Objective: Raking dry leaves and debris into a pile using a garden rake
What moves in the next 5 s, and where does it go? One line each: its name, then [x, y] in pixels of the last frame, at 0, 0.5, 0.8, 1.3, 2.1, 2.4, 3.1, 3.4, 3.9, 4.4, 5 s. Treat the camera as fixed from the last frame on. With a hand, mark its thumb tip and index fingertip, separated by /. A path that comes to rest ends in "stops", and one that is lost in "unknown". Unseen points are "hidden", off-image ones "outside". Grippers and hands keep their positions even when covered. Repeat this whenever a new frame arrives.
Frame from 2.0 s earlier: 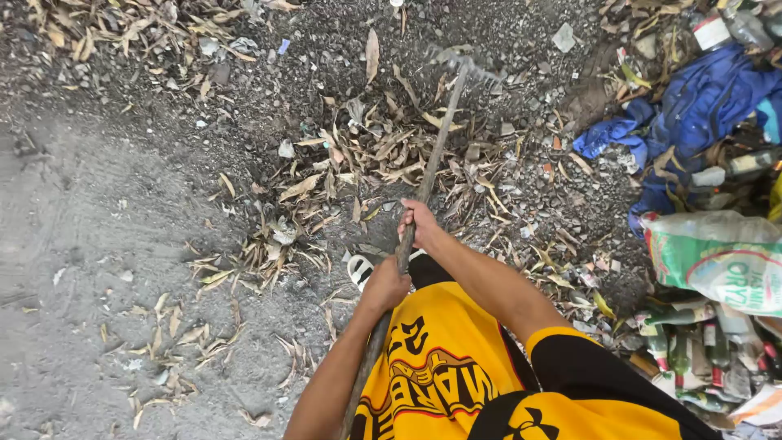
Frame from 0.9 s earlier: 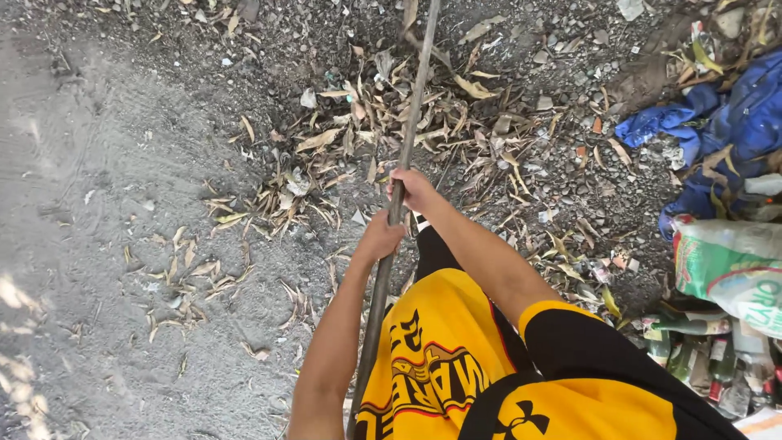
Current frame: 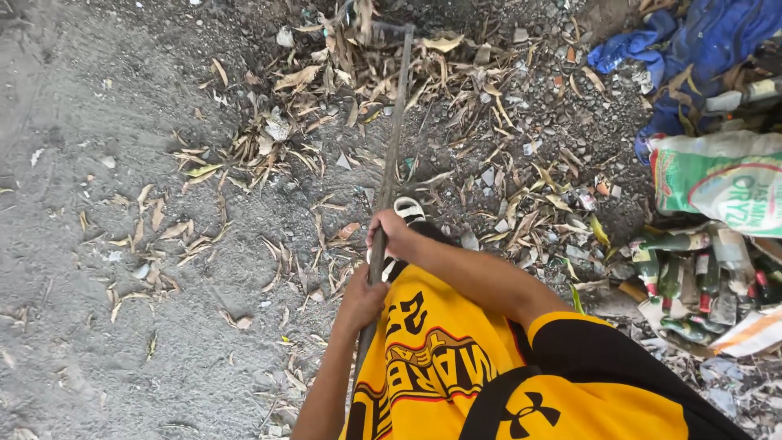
garden rake with wooden handle: [387, 189] [378, 130] [377, 158] [391, 243] [428, 248] [448, 186] [418, 286] [423, 315] [445, 272] [467, 301] [511, 242]
pile of dry leaves: [367, 64] [356, 54] [356, 54] [347, 132] [386, 180] [386, 180] [380, 193] [386, 183] [386, 183] [419, 179] [437, 163]
left hand: [387, 285]/[382, 283] [391, 175]/[393, 173] [393, 211]/[392, 210] [410, 305]/[410, 301] [453, 359]/[441, 348] [450, 236]/[446, 231] [423, 391]/[418, 376] [428, 408]/[421, 395] [453, 327]/[450, 315] [479, 422]/[469, 391] [507, 293]/[510, 294]
right hand: [369, 224]/[369, 228] [366, 161]/[370, 159] [367, 199]/[372, 194] [385, 280]/[389, 274] [421, 305]/[419, 306] [448, 246]/[450, 227] [401, 307]/[401, 303] [410, 334]/[406, 332] [463, 313]/[463, 293] [437, 322]/[446, 325] [517, 276]/[503, 253]

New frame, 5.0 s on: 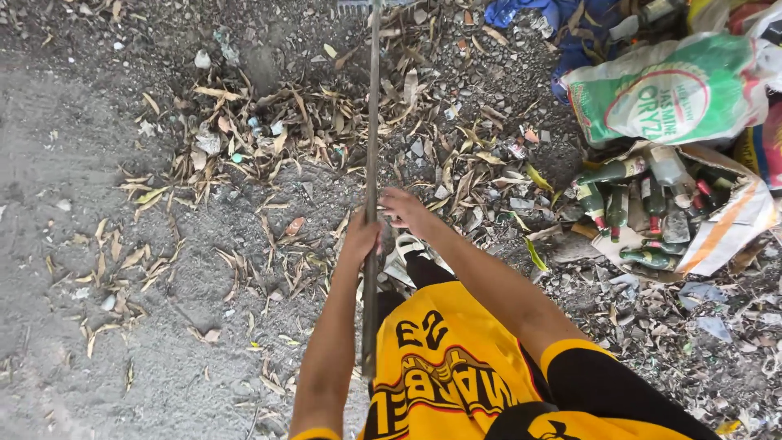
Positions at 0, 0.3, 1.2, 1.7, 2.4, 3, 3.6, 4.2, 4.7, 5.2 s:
garden rake with wooden handle: [371, 171] [364, 209] [327, 318] [333, 303] [345, 282] [331, 333] [283, 280] [285, 314] [220, 222] [254, 283]
pile of dry leaves: [305, 125] [305, 125] [281, 191] [293, 186] [293, 186] [265, 235] [226, 234] [215, 236] [301, 171] [301, 171]
left hand: [382, 222]/[385, 222] [369, 305]/[367, 301] [326, 413]/[324, 410] [330, 385]/[330, 387] [346, 330]/[345, 329] outside [297, 312]/[303, 307] [309, 435]/[306, 414] [252, 275]/[269, 274] [292, 371]/[310, 371]
right hand: [384, 202]/[381, 190] [350, 230]/[366, 227] [312, 359]/[312, 358] [315, 335]/[319, 335] [339, 296]/[349, 283] [321, 370]/[322, 370] [279, 329]/[291, 301] [290, 354]/[294, 351] [238, 323]/[253, 291] [267, 324]/[284, 299]

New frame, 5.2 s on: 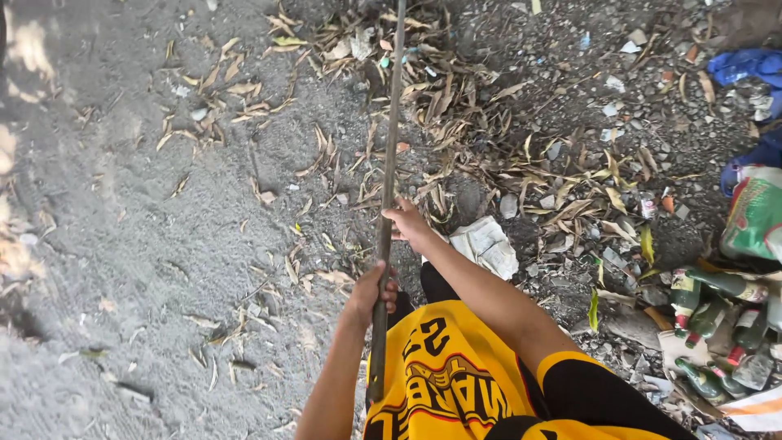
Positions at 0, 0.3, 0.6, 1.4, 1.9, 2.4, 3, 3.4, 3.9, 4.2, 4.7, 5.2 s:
garden rake with wooden handle: [390, 165] [391, 166] [384, 220] [356, 303] [298, 89] [294, 78] [318, 205] [268, 148] [246, 139] [200, 124] [149, 102] [233, 156]
pile of dry leaves: [440, 100] [440, 100] [440, 100] [420, 141] [425, 104] [425, 104] [420, 115] [384, 91] stops
left hand: [381, 262]/[394, 272] [398, 244]/[404, 252] [395, 287]/[394, 284] [367, 414]/[365, 403] [328, 161]/[335, 169] [321, 145]/[323, 152] [333, 274]/[335, 271] [292, 208]/[296, 220] [255, 199]/[257, 206] [242, 199]/[246, 200] [200, 132]/[204, 131] [270, 197]/[268, 193]
right hand: [378, 208]/[394, 198] [377, 234]/[385, 220] [374, 272]/[387, 267] [355, 318]/[356, 311] [306, 153]/[323, 150] [324, 120]/[327, 123] [313, 206]/[319, 208] [273, 166]/[279, 166] [259, 149]/[269, 149] [234, 165]/[244, 172] [201, 128]/[205, 116] [267, 190]/[281, 187]

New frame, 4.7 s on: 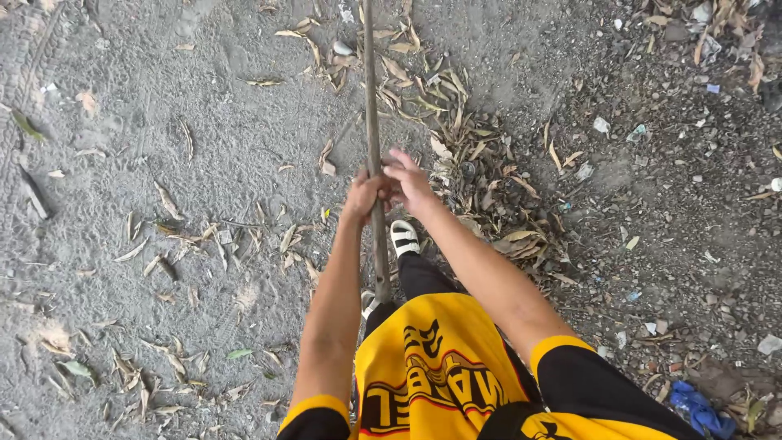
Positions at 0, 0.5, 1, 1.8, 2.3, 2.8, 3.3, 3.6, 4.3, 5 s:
garden rake with wooden handle: [371, 116] [380, 204] [384, 310] [338, 274] [245, 136] outside outside outside [190, 119] [230, 210]
left hand: [385, 180]/[387, 179] [390, 288]/[388, 278] [395, 388]/[390, 379] [352, 375]/[352, 361] [264, 225]/[261, 219] [135, 27]/[137, 30] outside [108, 57]/[115, 56] [185, 152]/[187, 163] [232, 259]/[237, 270]
right hand: [385, 169]/[391, 152] [370, 238]/[376, 235] [369, 311]/[375, 316] [327, 269]/[339, 269] [242, 151]/[254, 152] [136, 4]/[145, 13] outside [142, 23]/[167, 32] [181, 147]/[200, 150] [227, 241]/[233, 238]

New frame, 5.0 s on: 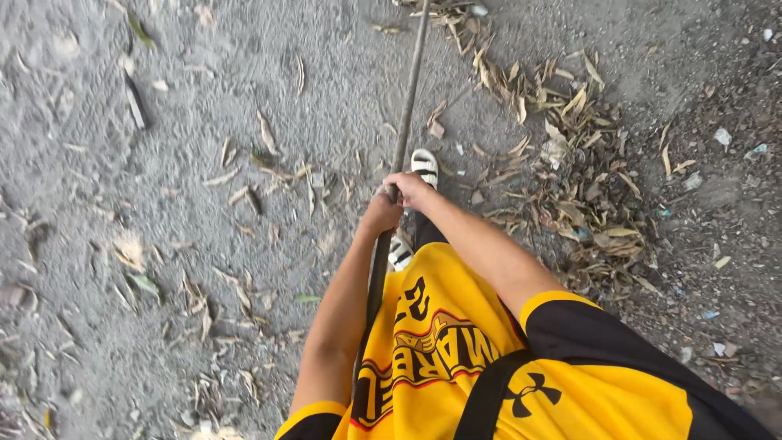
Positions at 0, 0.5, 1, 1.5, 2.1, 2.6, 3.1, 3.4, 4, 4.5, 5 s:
garden rake with wooden handle: [401, 153] [400, 223] [391, 211] [463, 237] [486, 119] [486, 88] [489, 158] [457, 211] [462, 245] [477, 304] [507, 269]
pile of dry leaves: [577, 171] [577, 171] [577, 171] [580, 191] [594, 174] [594, 174] [594, 174] [599, 198] [637, 261] [680, 311] [677, 289]
left hand: [401, 203]/[400, 215] [400, 299]/[399, 299] [397, 288]/[396, 286] [445, 317]/[442, 312] [487, 152]/[485, 154] [488, 128]/[488, 138] [474, 215]/[471, 220] [435, 265]/[435, 267] [453, 285]/[453, 289] [464, 372]/[461, 377] [498, 333]/[490, 325]
right hand: [383, 184]/[387, 182] [387, 241]/[388, 241] [379, 239]/[381, 241] [441, 263]/[440, 265] [465, 128]/[468, 120] [465, 128]/[468, 121] [453, 188]/[449, 188] [427, 230]/[427, 230] [444, 260]/[446, 249] [449, 311]/[447, 310] [479, 267]/[474, 268]

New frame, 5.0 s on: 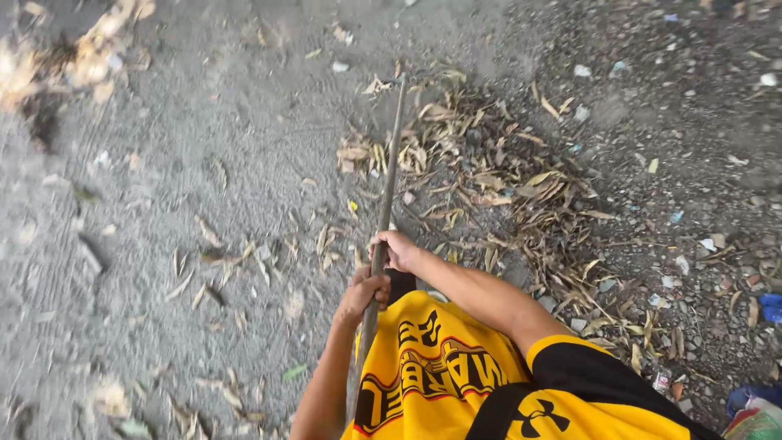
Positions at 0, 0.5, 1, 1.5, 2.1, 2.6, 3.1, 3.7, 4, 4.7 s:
garden rake with wooden handle: [384, 226] [389, 153] [404, 186] [417, 217] [405, 105] [402, 147] [409, 212] [412, 256] [403, 278] [342, 400]
pile of dry leaves: [495, 165] [484, 142] [493, 163] [510, 173] [481, 133] [481, 133] [500, 174] [511, 201] [503, 212] [451, 305]
left hand: [390, 279]/[385, 278] [403, 159]/[398, 168] [420, 193]/[413, 199] [431, 232]/[419, 236] [418, 132]/[419, 140] [417, 170]/[412, 173] [424, 225]/[416, 227] [427, 279]/[421, 280] [416, 306]/[411, 305] [352, 439]/[343, 439]
right hand: [369, 239]/[369, 244] [379, 144]/[399, 135] [396, 176]/[409, 171] [407, 204]/[404, 212] [403, 127]/[408, 123] [395, 153]/[399, 144] [403, 200]/[403, 191] [405, 253]/[401, 243] [392, 281]/[390, 271] [334, 382]/[338, 356]

